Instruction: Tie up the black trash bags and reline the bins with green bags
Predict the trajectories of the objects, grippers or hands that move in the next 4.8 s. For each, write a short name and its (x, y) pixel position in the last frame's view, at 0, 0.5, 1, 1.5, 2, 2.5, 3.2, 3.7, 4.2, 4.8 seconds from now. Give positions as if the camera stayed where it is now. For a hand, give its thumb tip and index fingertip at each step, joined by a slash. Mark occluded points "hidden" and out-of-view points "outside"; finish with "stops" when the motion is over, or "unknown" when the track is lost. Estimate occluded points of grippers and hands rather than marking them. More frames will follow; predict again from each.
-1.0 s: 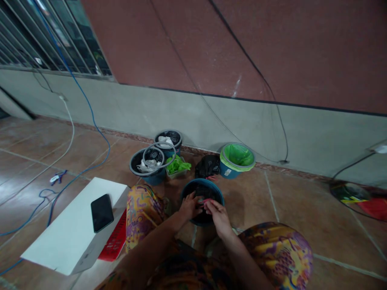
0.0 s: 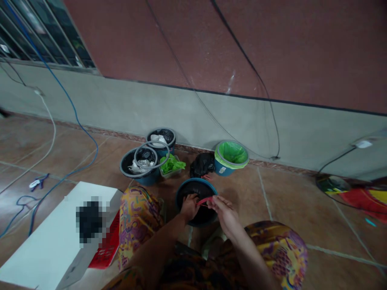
left hand: (200, 205)/(201, 200) (214, 211)/(212, 199) (207, 208)/(206, 200) (204, 199)/(205, 204) (204, 198)/(204, 206) (207, 203)/(205, 212) (201, 201)/(202, 201) (200, 201)/(204, 203) (198, 200)/(200, 201) (201, 200)/(199, 203)
right hand: (212, 198)/(210, 203) (214, 195)/(211, 201) (222, 193)/(220, 196) (221, 194)/(220, 192) (211, 194)/(208, 198) unknown

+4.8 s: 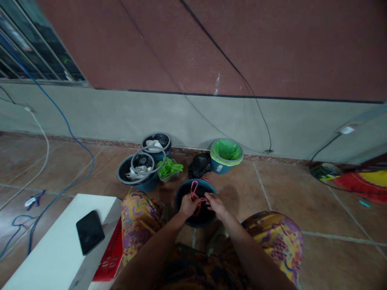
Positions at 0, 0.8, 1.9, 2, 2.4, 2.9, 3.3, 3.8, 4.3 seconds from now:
right hand: (205, 195)/(203, 197) (214, 198)/(213, 198) (218, 191)/(216, 197) (213, 189)/(211, 196) (201, 189)/(199, 190) (202, 202)/(199, 202) (204, 203)/(200, 204) (204, 202)/(197, 198) (200, 201)/(196, 203)

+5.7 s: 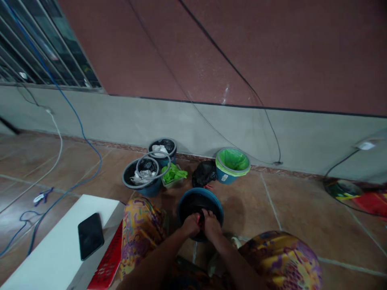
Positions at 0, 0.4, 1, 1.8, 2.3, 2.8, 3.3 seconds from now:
black trash bag with red drawstring: (200, 215) (200, 212) (199, 203) (202, 158) (196, 156) (192, 155) (192, 155)
left hand: (203, 225)/(203, 222) (198, 228)/(198, 209) (197, 202)/(200, 205) (201, 165)/(193, 148) (192, 163)/(189, 152) (174, 169)/(175, 162) (159, 174)/(157, 167)
right hand: (206, 221)/(203, 211) (204, 213)/(198, 211) (213, 200)/(205, 194) (210, 141)/(207, 139) (201, 143)/(200, 142) (200, 160)/(200, 160) (201, 164)/(200, 164)

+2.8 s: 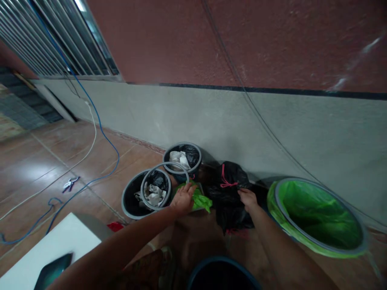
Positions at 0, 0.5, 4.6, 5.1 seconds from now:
green plastic bag: (197, 200) (197, 200) outside hidden
left hand: (192, 202)/(196, 187) (168, 203)/(168, 190) outside unknown
right hand: (237, 189)/(237, 188) (237, 199)/(237, 196) outside unknown

